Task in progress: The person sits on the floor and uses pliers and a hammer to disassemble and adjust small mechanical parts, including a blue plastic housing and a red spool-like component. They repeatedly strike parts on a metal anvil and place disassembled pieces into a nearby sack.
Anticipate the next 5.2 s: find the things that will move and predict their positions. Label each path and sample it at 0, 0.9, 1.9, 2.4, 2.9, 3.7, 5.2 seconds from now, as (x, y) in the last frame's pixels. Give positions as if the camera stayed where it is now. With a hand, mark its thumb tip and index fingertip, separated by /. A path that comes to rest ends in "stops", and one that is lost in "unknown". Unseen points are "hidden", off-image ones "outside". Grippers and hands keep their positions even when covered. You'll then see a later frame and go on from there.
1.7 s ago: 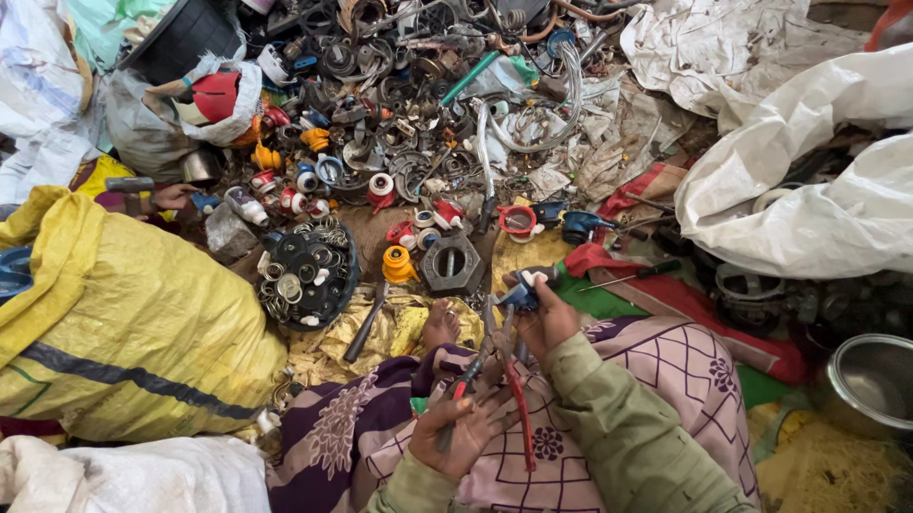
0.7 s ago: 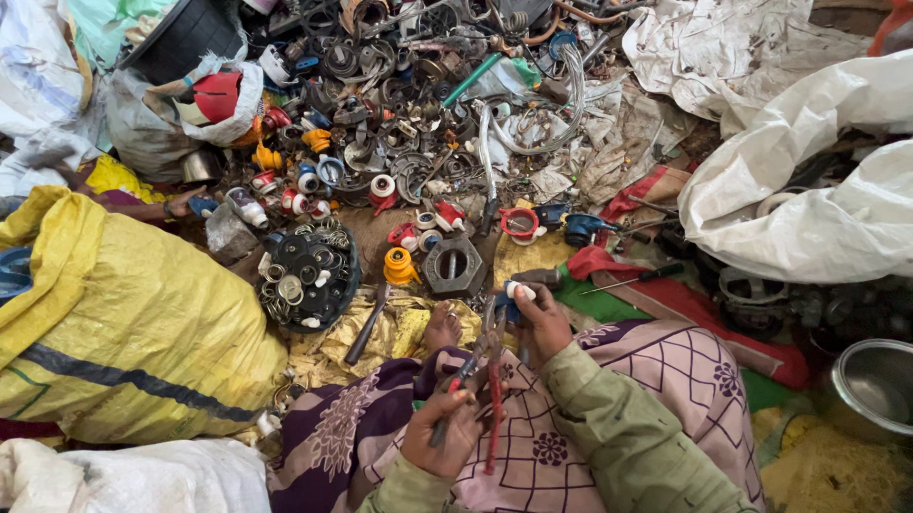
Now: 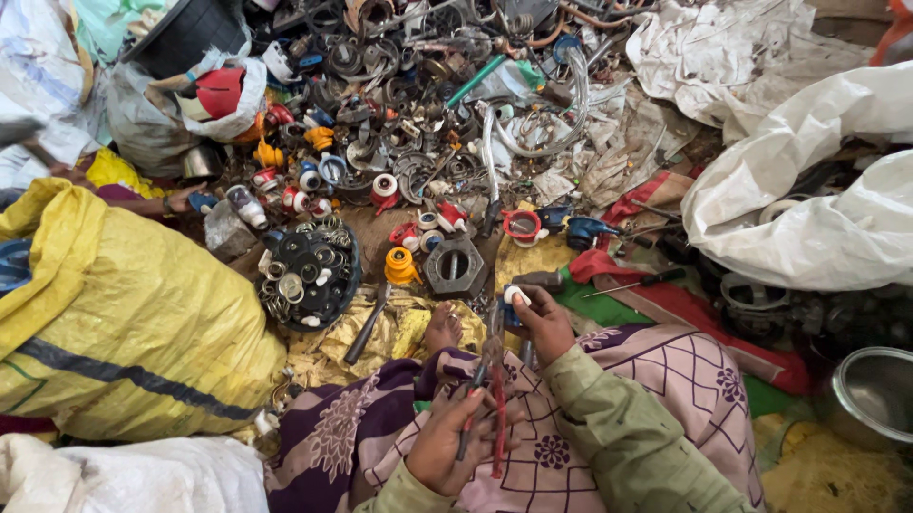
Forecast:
red-handled pliers: (492, 352) (478, 365) (506, 373) (502, 371) (495, 371) (423, 311) (450, 307)
blue plastic housing with white knob: (514, 304) (493, 316) (507, 322) (507, 322) (507, 322) (422, 278) (438, 284)
heavy steel hammer: (539, 281) (539, 281) (539, 281) (539, 281) (539, 281) (550, 285) (505, 230)
left hand: (473, 396)/(487, 396) (492, 405)/(499, 420) (509, 408)/(522, 410) (498, 405)/(518, 413) (504, 403)/(508, 421) (430, 328)/(421, 328) (468, 311)/(460, 329)
right hand: (519, 299)/(513, 291) (516, 302)/(503, 290) (525, 298)/(503, 302) (526, 298)/(505, 306) (523, 302)/(497, 309) (556, 313)/(550, 313) (525, 303)/(524, 284)

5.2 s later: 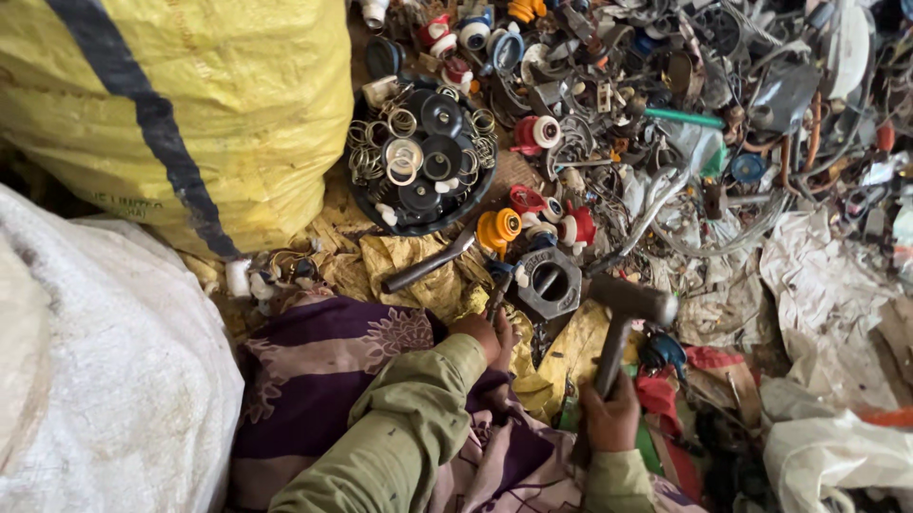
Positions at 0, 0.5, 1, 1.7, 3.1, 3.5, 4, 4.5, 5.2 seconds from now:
red-handled pliers: (495, 302) (498, 301) (500, 303) hidden (464, 302) (474, 296) (496, 259) (585, 464) (581, 452)
blue plastic housing with white knob: (504, 271) (505, 271) (498, 270) (493, 274) (562, 387) (562, 386) (596, 370) (619, 392) (602, 390)
heavy steel hammer: (629, 304) (620, 259) (627, 326) (587, 363) (595, 356) stops
left hand: (515, 326)/(482, 324) (513, 332)/(486, 328) (498, 330)/(477, 323) (482, 271)/(494, 250) (452, 311)/(445, 303) (477, 300)/(456, 297) (482, 294)/(489, 267) outside/(573, 472) outside/(552, 475)
right hand: (585, 378)/(596, 361) (587, 305)/(593, 306) (597, 381)/(596, 402) (572, 395)/(570, 407) (604, 376)/(580, 364) (595, 370)/(575, 354) (635, 380)/(611, 348) (675, 413)/(633, 356) (652, 402)/(609, 352)

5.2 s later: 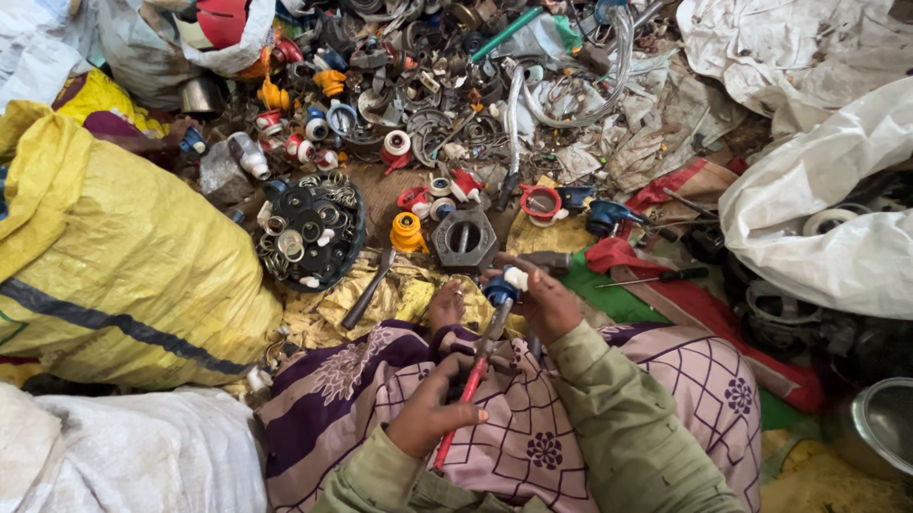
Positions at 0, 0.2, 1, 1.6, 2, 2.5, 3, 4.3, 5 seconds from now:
red-handled pliers: (486, 343) (486, 342) (478, 346) (479, 346) (476, 353) (416, 274) (445, 285) stops
blue plastic housing with white knob: (502, 288) (501, 288) (499, 292) (496, 295) (493, 301) (417, 231) (442, 254) stops
heavy steel hammer: (548, 262) (548, 262) (548, 262) (548, 262) (548, 262) (555, 266) (558, 266) (557, 264) (452, 176)
left hand: (482, 412)/(484, 374) (477, 402)/(480, 372) (471, 387)/(448, 368) (487, 387)/(469, 364) (484, 389)/(462, 376) (429, 307)/(412, 317) (458, 305)/(442, 319) (456, 288)/(455, 323) (462, 311)/(458, 319)
right hand: (537, 270)/(502, 256) (528, 272)/(501, 258) (519, 284)/(499, 262) (520, 291)/(500, 268) (509, 298)/(492, 280) (560, 281)/(564, 286) (566, 286)/(553, 298) (561, 292)/(561, 293) (461, 241)/(467, 215)

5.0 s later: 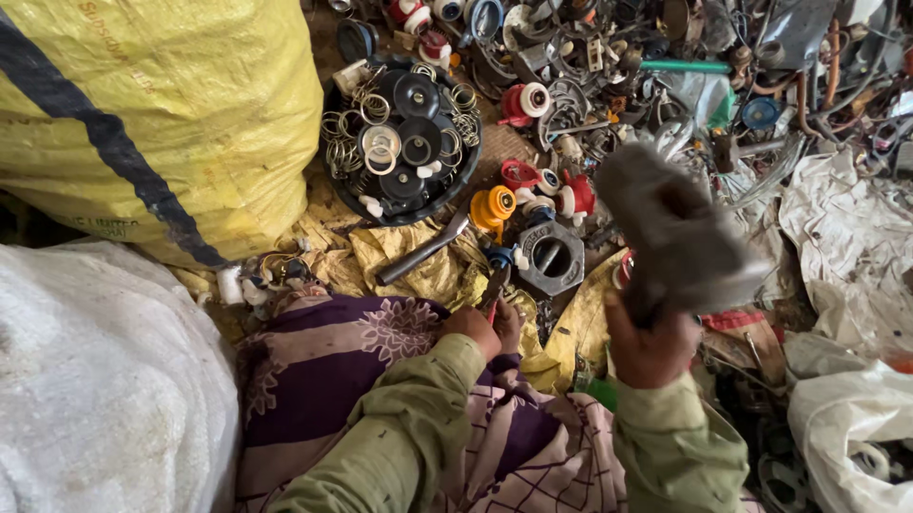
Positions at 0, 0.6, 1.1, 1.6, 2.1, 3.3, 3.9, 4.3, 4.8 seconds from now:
red-handled pliers: (494, 291) (494, 286) (496, 288) (492, 285) (500, 276) (488, 286) (461, 306) (457, 286) (487, 300)
blue plastic housing with white knob: (501, 258) (502, 254) (502, 253) (497, 253) (515, 239) (501, 224) (471, 245) (468, 226) (518, 251)
heavy steel hammer: (671, 235) (693, 293) (818, 268) (561, 249) (616, 311) (605, 331) stops
left hand: (497, 324)/(481, 325) (502, 322)/(485, 320) (501, 321)/(482, 323) (495, 321)/(477, 320) (492, 318)/(476, 310) (511, 348)/(502, 323) (499, 370)/(485, 347) (479, 355)/(470, 328) (474, 362)/(467, 336)
right hand: (610, 298)/(642, 279) (657, 365)/(660, 366) (703, 327)/(697, 317) (567, 312)/(586, 320) (599, 359)/(596, 384) (577, 353)/(577, 361) (600, 382)/(593, 385) (592, 379)/(587, 382) (581, 377)/(579, 382)

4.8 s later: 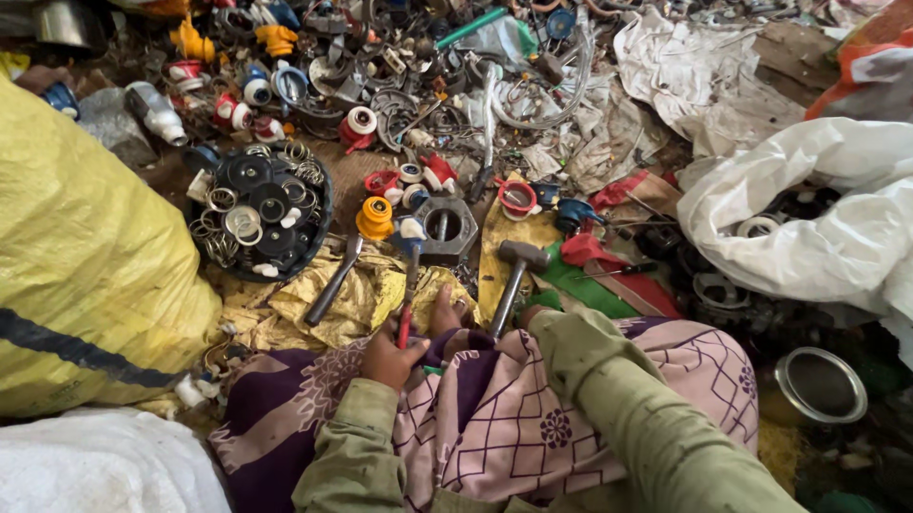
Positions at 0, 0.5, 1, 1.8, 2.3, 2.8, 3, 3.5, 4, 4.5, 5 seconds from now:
red-handled pliers: (409, 289) (403, 287) (403, 293) (403, 292) (425, 296) (465, 308) (471, 302) (464, 300) (442, 296) (462, 304) (465, 312)
blue plastic housing with white knob: (409, 238) (400, 237) (404, 242) (403, 245) (419, 260) hidden hidden hidden (440, 259) (489, 259) (497, 261)
small metal spring: hidden hidden hidden (536, 272) (525, 276) (351, 201) (299, 153) hidden hidden hidden hidden
left hand: (427, 342)/(412, 326) (426, 338)/(413, 327) (425, 339)/(409, 333) (425, 344)/(405, 339) (453, 329)/(427, 333) (470, 331)/(445, 334) (484, 329)/(459, 331) (482, 330)/(458, 331) (458, 334)/(435, 332) (448, 348)/(443, 290) (464, 336)/(439, 280)
right hand: (535, 306)/(541, 311) (528, 307)/(534, 309) (529, 327)/(536, 327) (537, 268)/(535, 263) (519, 283)/(528, 272) (353, 205)/(363, 195) (290, 165)/(303, 155) (336, 165)/(346, 157) (558, 250)/(548, 254) (528, 261)/(516, 242) (522, 258)/(510, 245)

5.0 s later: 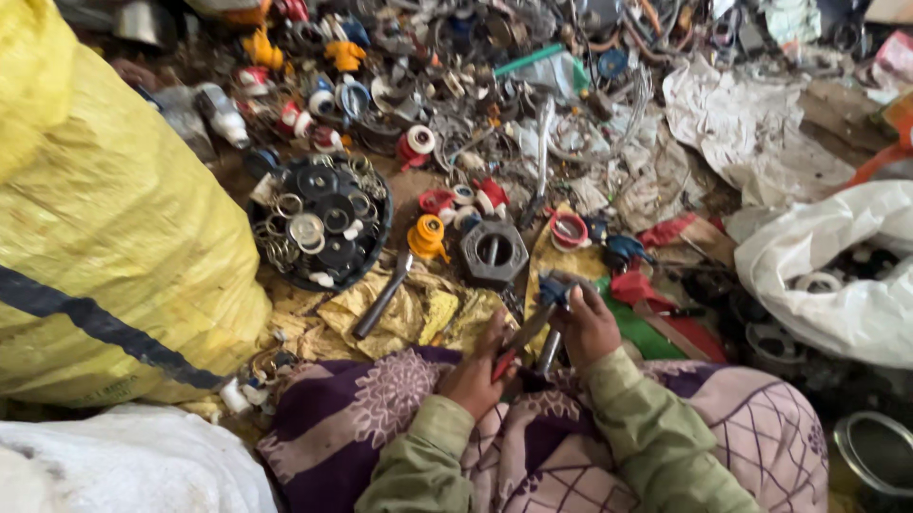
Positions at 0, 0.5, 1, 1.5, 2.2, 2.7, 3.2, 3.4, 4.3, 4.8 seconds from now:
red-handled pliers: (519, 341) (522, 340) (512, 338) (452, 302) (462, 294) stops
blue plastic housing with white knob: (553, 292) (555, 295) (547, 299) (454, 266) (461, 264) (457, 265) (456, 269) stops
heavy steel hammer: (551, 346) (551, 346) (551, 346) (573, 288) (572, 284) (572, 287) (572, 286) (572, 284) (466, 251) (551, 241)
left hand: (515, 366)/(495, 306) (517, 366)/(498, 308) (501, 363)/(493, 320) (469, 328)/(432, 332) (479, 321)/(460, 331) (482, 326)/(456, 331) (479, 332)/(465, 335) (486, 319)/(467, 328) stops
right hand: (577, 291)/(565, 277) (567, 297)/(564, 280) (558, 300)/(556, 278) (578, 304)/(571, 301) (565, 296)/(560, 302) (561, 306)/(561, 309) (575, 296)/(559, 300) (563, 299)/(565, 299) (508, 293)/(509, 261) (572, 304)/(577, 296)

